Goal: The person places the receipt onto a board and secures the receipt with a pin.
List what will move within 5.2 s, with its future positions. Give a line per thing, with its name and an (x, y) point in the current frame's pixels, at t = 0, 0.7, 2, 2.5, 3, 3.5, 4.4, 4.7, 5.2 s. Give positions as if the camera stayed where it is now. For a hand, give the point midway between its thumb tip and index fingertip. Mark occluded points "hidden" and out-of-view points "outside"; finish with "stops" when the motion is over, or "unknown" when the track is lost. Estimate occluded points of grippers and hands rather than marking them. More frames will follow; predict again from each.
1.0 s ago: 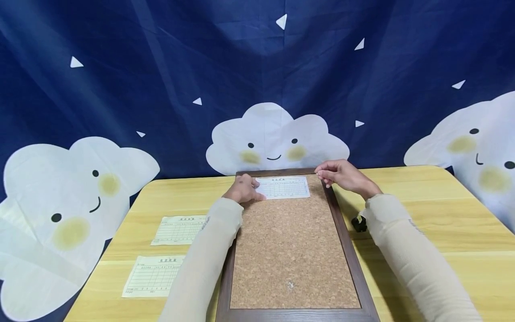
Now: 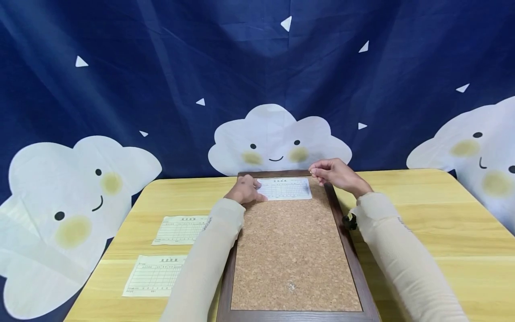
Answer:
small metal thumbtack: (309, 171) (302, 170) (292, 169) (289, 169) (287, 169) (285, 168) (282, 170) (281, 172) (281, 175)
right hand: (311, 172) (303, 171) (292, 170) (289, 170) (287, 170) (285, 168) (281, 170) stops

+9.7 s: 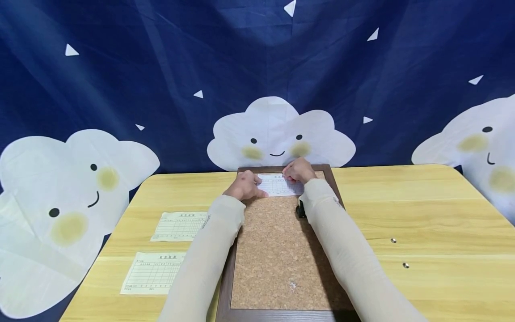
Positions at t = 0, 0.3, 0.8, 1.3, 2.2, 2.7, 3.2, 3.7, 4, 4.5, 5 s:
left hand: (263, 189) (263, 188) (263, 188) (263, 188) (263, 188) (261, 183) (255, 183) (249, 184) (244, 189) (238, 195) (231, 198)
right hand: (285, 177) (285, 177) (287, 178) (286, 178) (286, 178) (288, 176) (294, 175) (295, 176) (299, 177) (303, 182) (308, 187)

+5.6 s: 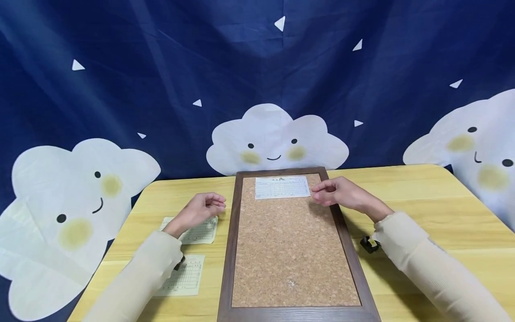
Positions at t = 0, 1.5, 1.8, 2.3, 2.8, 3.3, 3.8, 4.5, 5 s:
left hand: (222, 206) (192, 220) (186, 225) (175, 228) (168, 229) (166, 229) (166, 230) (167, 227) (168, 222)
right hand: (313, 195) (334, 220) (337, 225) (340, 228) stops

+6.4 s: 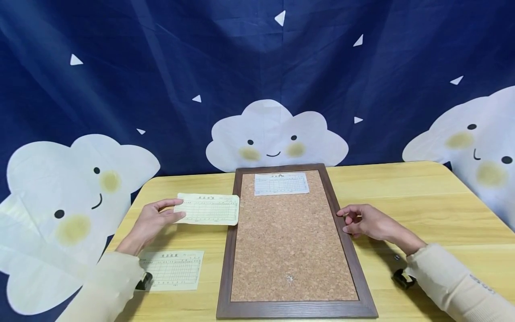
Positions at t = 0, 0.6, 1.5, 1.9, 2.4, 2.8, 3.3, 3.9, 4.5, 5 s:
pale yellow paper receipt: (207, 209) (210, 207) (217, 207) (219, 207) (221, 207) (225, 205) (232, 205) (239, 205) (248, 203) (256, 203)
left hand: (181, 208) (183, 207) (191, 207) (192, 207) (195, 207) (200, 206) (206, 206) (214, 206) (223, 205) (231, 204)
right hand: (340, 225) (333, 218) (323, 214) (322, 214) (321, 212) (319, 211) (314, 211) (306, 211) (301, 208) (298, 207)

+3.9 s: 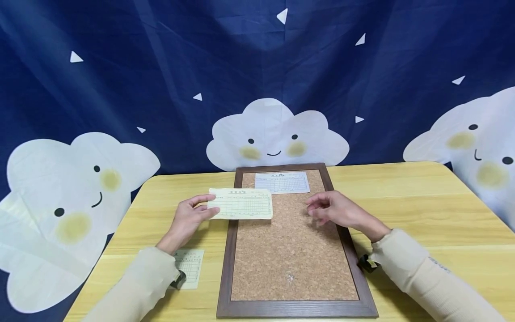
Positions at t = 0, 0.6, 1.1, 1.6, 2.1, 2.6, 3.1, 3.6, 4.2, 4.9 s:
pale yellow paper receipt: (240, 204) (249, 203) (257, 202) (264, 202) (270, 203) (274, 202) (279, 202) (280, 203) stops
left hand: (215, 205) (224, 204) (231, 204) (239, 203) (245, 204) (249, 203) (253, 204) (255, 206) stops
right hand: (307, 210) (302, 208) (298, 206) (295, 206) (297, 205) (301, 204) (305, 204) (308, 204) stops

